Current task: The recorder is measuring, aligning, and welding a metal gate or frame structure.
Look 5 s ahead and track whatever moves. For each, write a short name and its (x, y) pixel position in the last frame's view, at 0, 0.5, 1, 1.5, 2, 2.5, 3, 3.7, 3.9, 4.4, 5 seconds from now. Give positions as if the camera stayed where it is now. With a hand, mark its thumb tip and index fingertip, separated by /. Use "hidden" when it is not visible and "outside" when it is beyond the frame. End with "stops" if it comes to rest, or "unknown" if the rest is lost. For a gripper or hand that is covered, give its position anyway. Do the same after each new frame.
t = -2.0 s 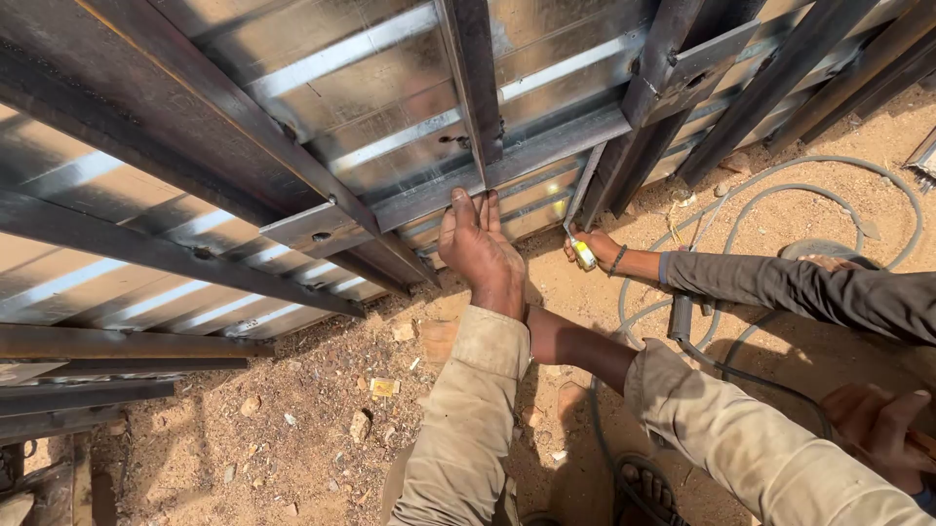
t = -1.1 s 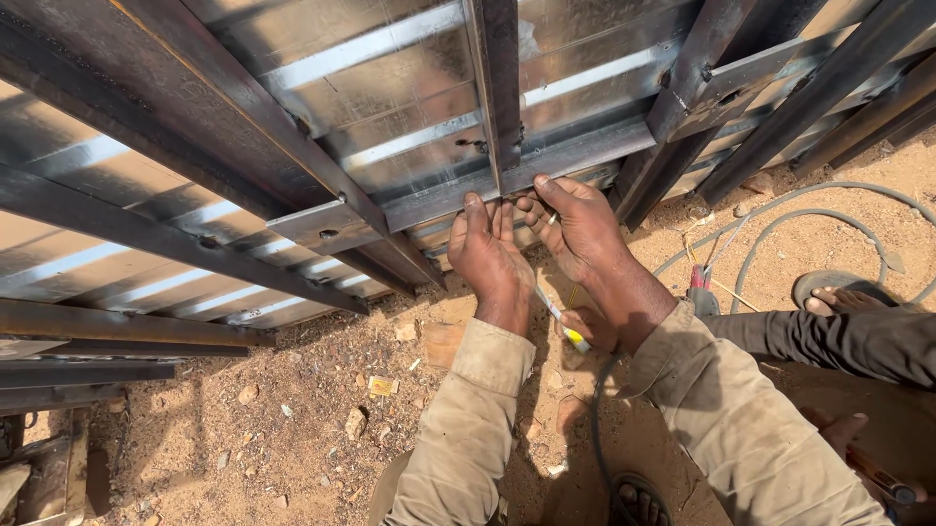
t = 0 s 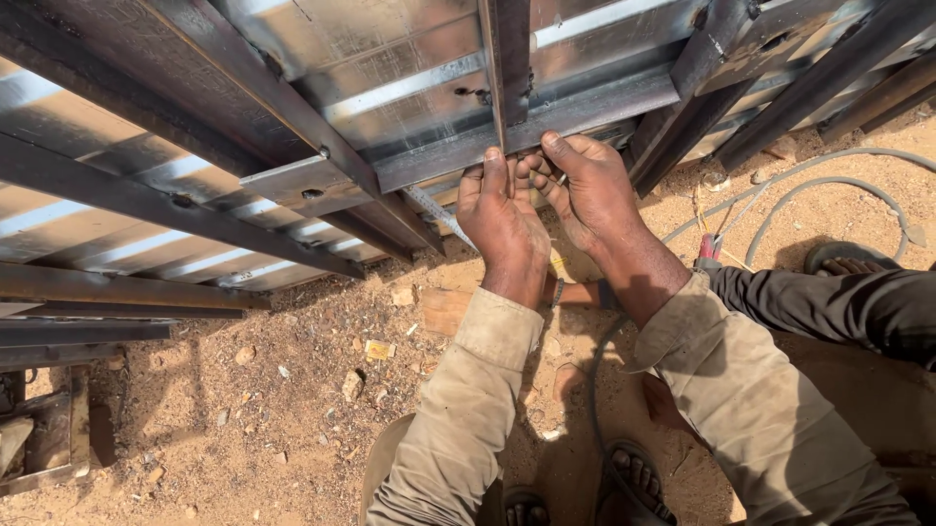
left hand: (491, 152)/(497, 157) (491, 149)/(498, 156) (489, 151)/(497, 156) (469, 168)/(478, 162) (455, 156)/(472, 154) (455, 158)/(468, 152) (457, 159)/(474, 156) (456, 163)/(474, 164) (456, 161)/(475, 161) (452, 161)/(471, 160) (448, 159)/(467, 164)

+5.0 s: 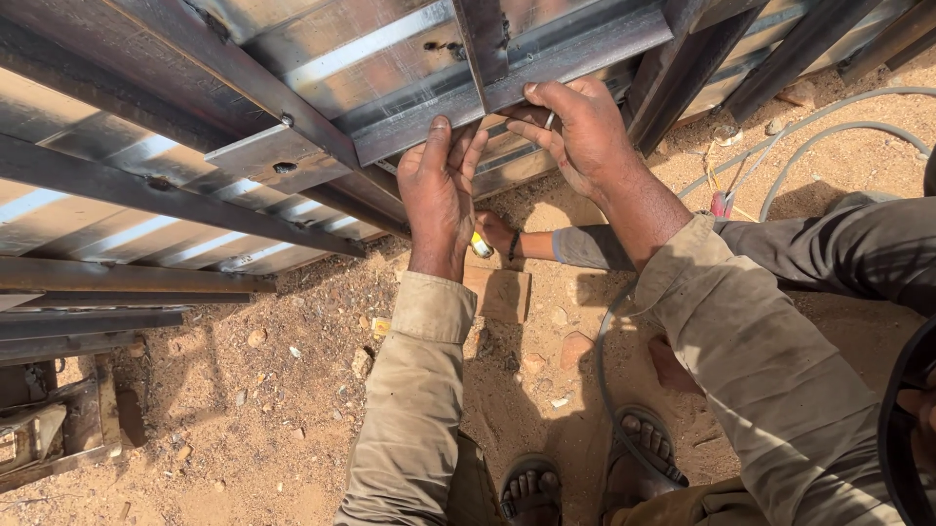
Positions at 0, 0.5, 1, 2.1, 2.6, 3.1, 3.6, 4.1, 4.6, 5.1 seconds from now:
short steel angle bar: (509, 83) (509, 85) (506, 85) (512, 89) (505, 88) (482, 98) (386, 143) (368, 163) (502, 101) (499, 101)
left hand: (438, 122)/(458, 127) (442, 118)/(458, 125) (438, 118)/(454, 120) (462, 126)/(473, 121) (474, 118)/(497, 125) (515, 142)/(489, 108) (497, 145)/(486, 121) (477, 148)/(491, 142) (467, 118)/(488, 122) (468, 113)/(485, 118)
right hand: (536, 84)/(516, 93) (539, 83)/(519, 94) (534, 82)/(513, 85) (538, 89)/(522, 87) (535, 90)/(527, 100) (525, 93)/(507, 99) (530, 114)/(522, 125) (524, 125)/(522, 142) (530, 104)/(513, 117) (529, 102)/(513, 114)

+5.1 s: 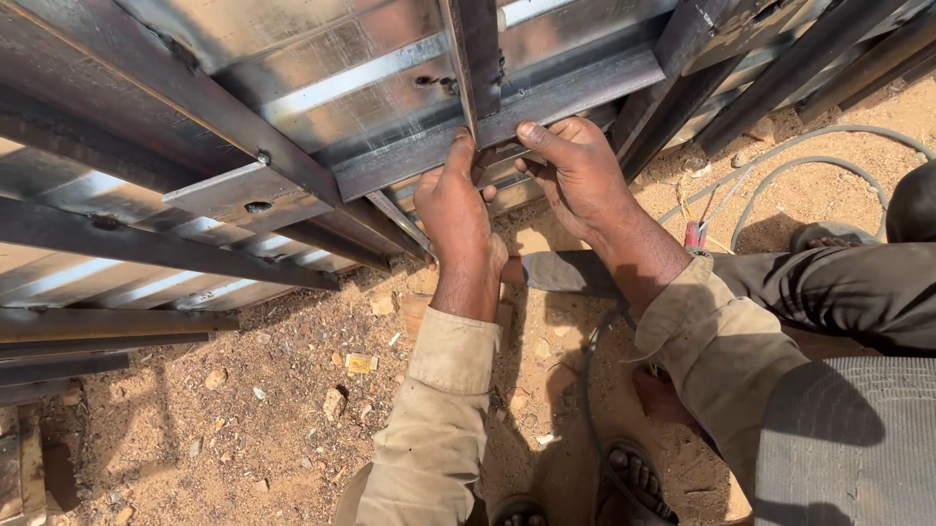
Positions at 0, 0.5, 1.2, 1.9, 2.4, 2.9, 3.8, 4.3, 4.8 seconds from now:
short steel angle bar: (494, 123) (494, 128) (494, 126) (492, 132) (517, 129) (517, 131) (508, 133) stops
right hand: (528, 124)/(510, 136) (527, 129)/(509, 140) (472, 273)/(480, 265) (579, 310)/(579, 327) (478, 376)/(484, 364) (484, 362)/(488, 354) (490, 357)/(493, 348) (581, 223)/(571, 228) (676, 127)/(658, 121)

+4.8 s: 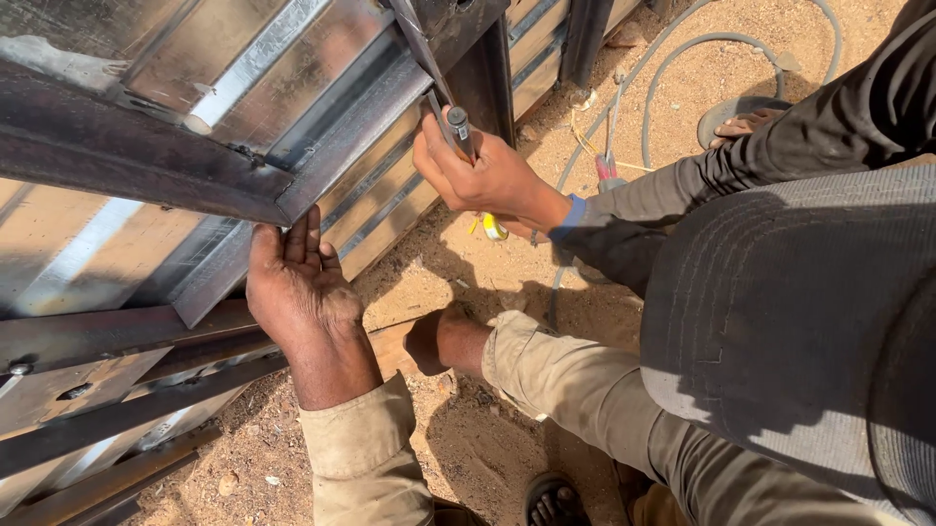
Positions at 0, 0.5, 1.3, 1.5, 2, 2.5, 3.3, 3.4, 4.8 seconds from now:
short steel angle bar: (306, 188) (305, 188) (296, 204) (280, 215) (207, 268) (195, 271) (211, 264) (211, 264) (265, 202)
left hand: (259, 227)/(274, 210) (261, 223)/(276, 204) (258, 228)/(272, 214) (263, 219)/(282, 207) (257, 215)/(280, 205) (256, 213)/(283, 213) (256, 207)/(284, 200) stops
right hand: (461, 112)/(442, 114) (442, 115)/(440, 114) (427, 130)/(381, 118) (396, 177)/(359, 166) (444, 226)/(427, 210) (452, 274)/(447, 260) (401, 292)/(398, 289) (396, 285)/(390, 288) (339, 135)/(336, 164)

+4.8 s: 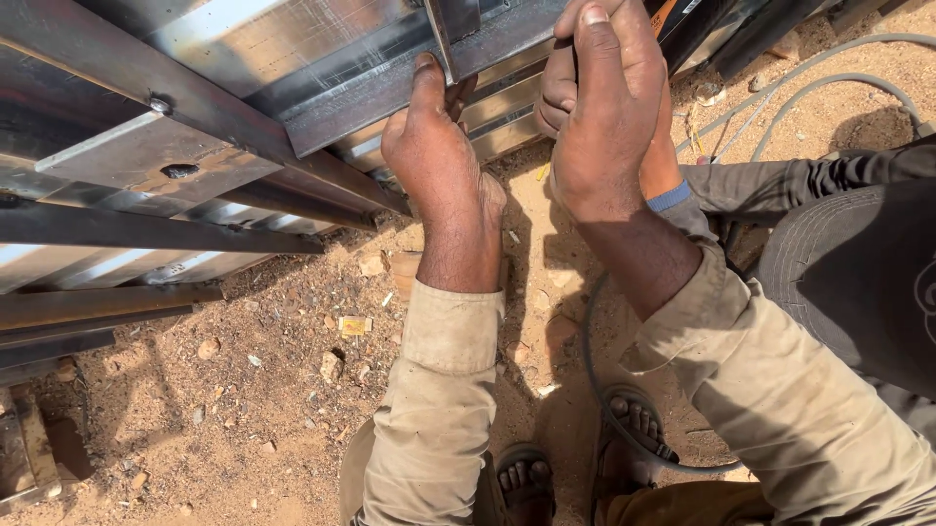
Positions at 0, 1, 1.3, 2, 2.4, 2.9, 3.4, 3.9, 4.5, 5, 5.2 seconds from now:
left hand: (425, 61)/(454, 71) (421, 63)/(450, 82) (422, 66)/(447, 91) (421, 65)/(451, 84) (421, 65)/(451, 89) (421, 65)/(441, 106) (422, 63)/(452, 115) (424, 62)/(454, 103) (420, 58)/(458, 105) (415, 65)/(445, 102) (413, 66)/(437, 84)
right hand: (597, 11)/(569, 45) outside/(588, 9) outside/(588, 17) outside/(574, 20) (587, 1)/(577, 21) (601, 20)/(578, 40) (581, 50)/(564, 73) (555, 103)/(541, 127) (536, 119)/(525, 141) (484, 216)/(474, 217) (491, 241)/(482, 248)

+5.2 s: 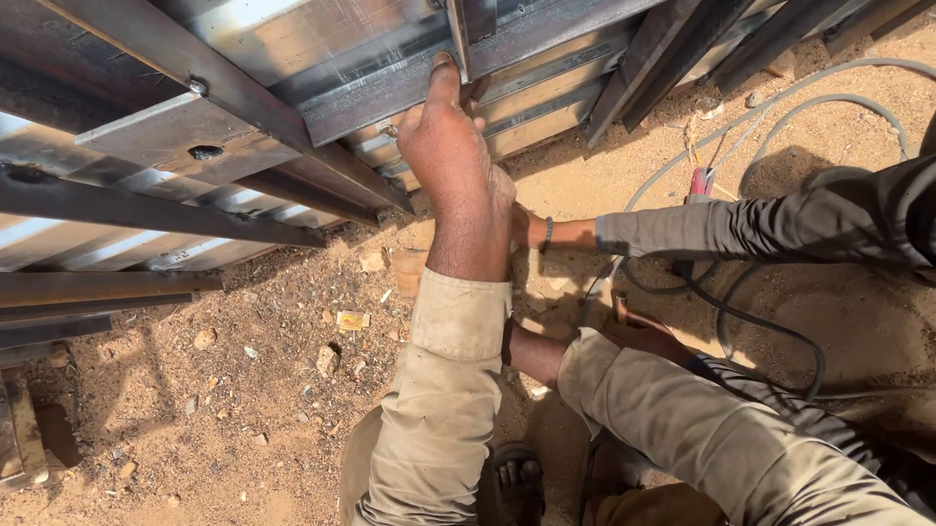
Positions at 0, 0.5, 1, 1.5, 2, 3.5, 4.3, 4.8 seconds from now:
short steel angle bar: (478, 57) (501, 44) (488, 62) (486, 64) (486, 57) (477, 61) stops
yellow tape measure: (437, 226) (437, 226) (437, 226) (437, 226) (618, 285) (758, 357) outside outside
left hand: (443, 59)/(465, 78) (452, 54)/(470, 60) (453, 69)/(470, 80) (447, 70)/(469, 83) (444, 70)/(460, 81) (443, 74)/(457, 88) stops
right hand: (501, 236)/(492, 243) (529, 275)/(537, 293) (657, 201)/(661, 173) (532, 262)/(537, 260) (579, 274)/(581, 273) (689, 326)/(693, 336) (742, 102)/(767, 80) (720, 108)/(739, 76)

